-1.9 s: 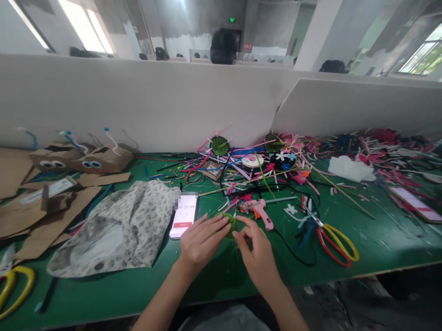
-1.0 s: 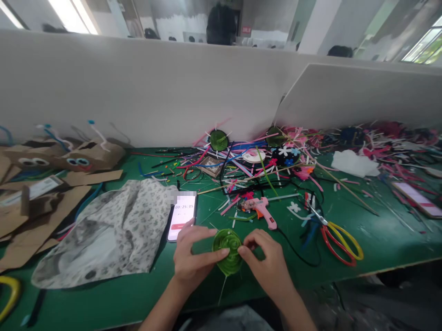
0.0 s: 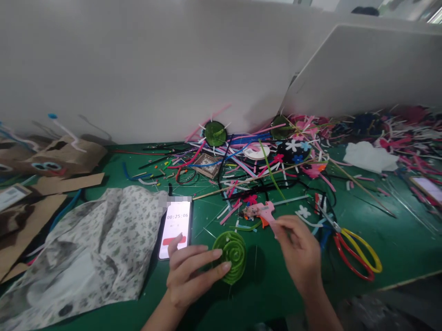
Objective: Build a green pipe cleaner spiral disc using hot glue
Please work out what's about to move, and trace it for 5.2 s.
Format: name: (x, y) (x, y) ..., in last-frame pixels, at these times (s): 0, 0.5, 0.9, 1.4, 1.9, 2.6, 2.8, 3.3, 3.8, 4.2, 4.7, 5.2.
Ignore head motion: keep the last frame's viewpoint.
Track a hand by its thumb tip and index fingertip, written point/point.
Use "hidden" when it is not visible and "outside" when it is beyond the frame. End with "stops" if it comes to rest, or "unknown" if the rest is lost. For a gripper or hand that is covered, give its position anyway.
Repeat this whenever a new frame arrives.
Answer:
green pipe cleaner spiral disc: (230, 257) (232, 258) (230, 264) (227, 276) (216, 310) (229, 281) (232, 272) (233, 239) (241, 220) (238, 220) (247, 242) (249, 275)
left hand: (217, 259)/(228, 267) (221, 255)/(229, 264) (221, 257)/(228, 269) (215, 290)/(221, 303) outside (221, 299)/(223, 315) (223, 289)/(224, 303) (226, 249)/(233, 256) (235, 234)/(237, 227) (238, 232)/(239, 232) (248, 258)/(249, 255) (250, 299)/(250, 292)
right hand: (275, 226)/(271, 228) (244, 232)/(241, 234) (240, 241)/(241, 245) (263, 229)/(263, 240) (257, 275)/(257, 265) (288, 267)/(282, 269) (273, 266)/(268, 268) (242, 245)/(242, 233) (249, 228)/(247, 219) (268, 220)/(276, 208) (264, 247)/(265, 242) (283, 283)/(282, 285)

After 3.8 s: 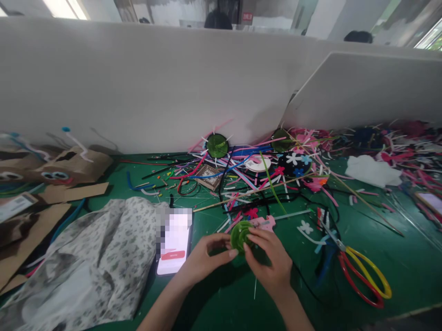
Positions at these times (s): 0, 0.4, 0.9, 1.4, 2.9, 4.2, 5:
green pipe cleaner spiral disc: (241, 236) (238, 237) (247, 262) (249, 299) (223, 267) (225, 260) (230, 264)
long green pipe cleaner: (271, 184) (271, 184) (271, 184) (271, 184) (271, 184) (283, 280) (254, 301)
left hand: (235, 252)/(237, 243) (238, 250)/(239, 249) (248, 280)/(249, 276) (250, 327)/(250, 317) (204, 277)/(220, 261) (213, 258)/(206, 260) (220, 260)/(218, 257)
right hand: (249, 245)/(247, 237) (269, 238)/(276, 226) (264, 268)/(265, 263) (284, 310)/(283, 313) unknown

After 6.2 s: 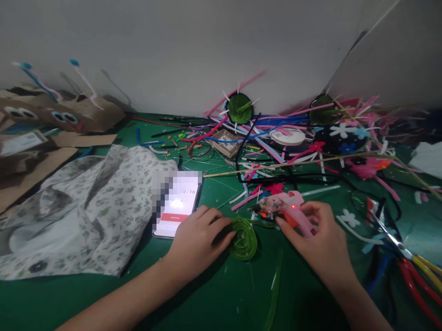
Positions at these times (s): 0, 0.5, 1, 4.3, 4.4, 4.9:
green pipe cleaner spiral disc: (242, 239) (243, 241) (245, 244) hidden (230, 263) (245, 258)
long green pipe cleaner: (276, 288) (276, 288) (276, 288) (292, 261) (291, 276) (283, 269)
right hand: (282, 217)/(302, 210) (287, 213)/(309, 205) (299, 207)/(312, 198) (307, 272)/(298, 265) (308, 277)/(302, 266) (285, 209)/(300, 210)

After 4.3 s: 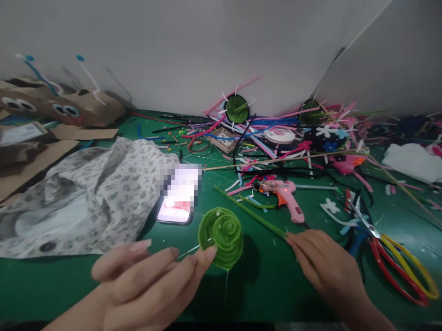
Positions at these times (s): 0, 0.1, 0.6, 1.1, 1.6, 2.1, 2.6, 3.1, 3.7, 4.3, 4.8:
green pipe cleaner spiral disc: hidden (229, 234) (240, 235) (239, 227) (252, 242) (252, 240) stops
long green pipe cleaner: (280, 233) (279, 244) (272, 238) stops
right hand: (292, 245)/(285, 241) (293, 248)/(289, 241) (276, 198)/(289, 198) (279, 205)/(294, 207) (284, 206)/(299, 207) (290, 204)/(305, 214) (292, 203)/(310, 221) (292, 205)/(305, 219) (294, 204)/(308, 222) (293, 205)/(313, 230) (292, 205)/(313, 228)

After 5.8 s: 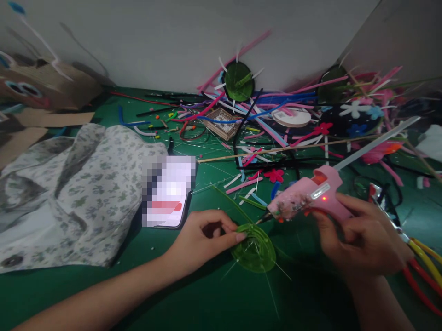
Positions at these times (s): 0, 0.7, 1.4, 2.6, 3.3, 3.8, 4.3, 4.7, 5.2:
green pipe cleaner spiral disc: (253, 248) (253, 246) (253, 246) (252, 240) stops
left hand: (244, 236)/(233, 238) (244, 233)/(233, 237) (244, 234)/(232, 239) (238, 235)/(237, 238) (237, 232)/(234, 237) stops
right hand: (312, 207)/(346, 246) (310, 208)/(345, 244) (312, 209)/(350, 246) (315, 212)/(353, 249) (311, 212)/(350, 248) (315, 211)/(355, 250) (314, 210)/(351, 244) (313, 209)/(351, 240) (314, 208)/(350, 238)

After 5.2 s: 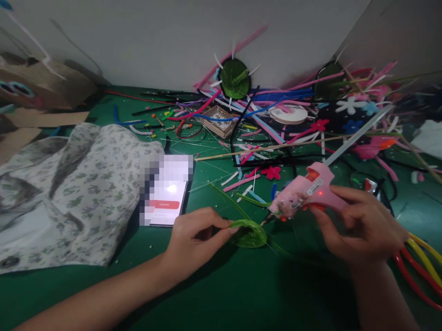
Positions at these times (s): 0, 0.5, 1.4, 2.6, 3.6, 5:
green pipe cleaner spiral disc: (247, 234) (248, 235) (251, 241) (258, 259) (257, 258) (260, 268)
pink hot glue gun: (306, 192) (311, 191) (299, 194) hidden (282, 201) (312, 172)
left hand: (235, 228)/(229, 233) (236, 228)/(231, 233) (238, 234)/(234, 237) (248, 245)/(245, 249) (246, 243)/(243, 249) (245, 252)/(241, 254)

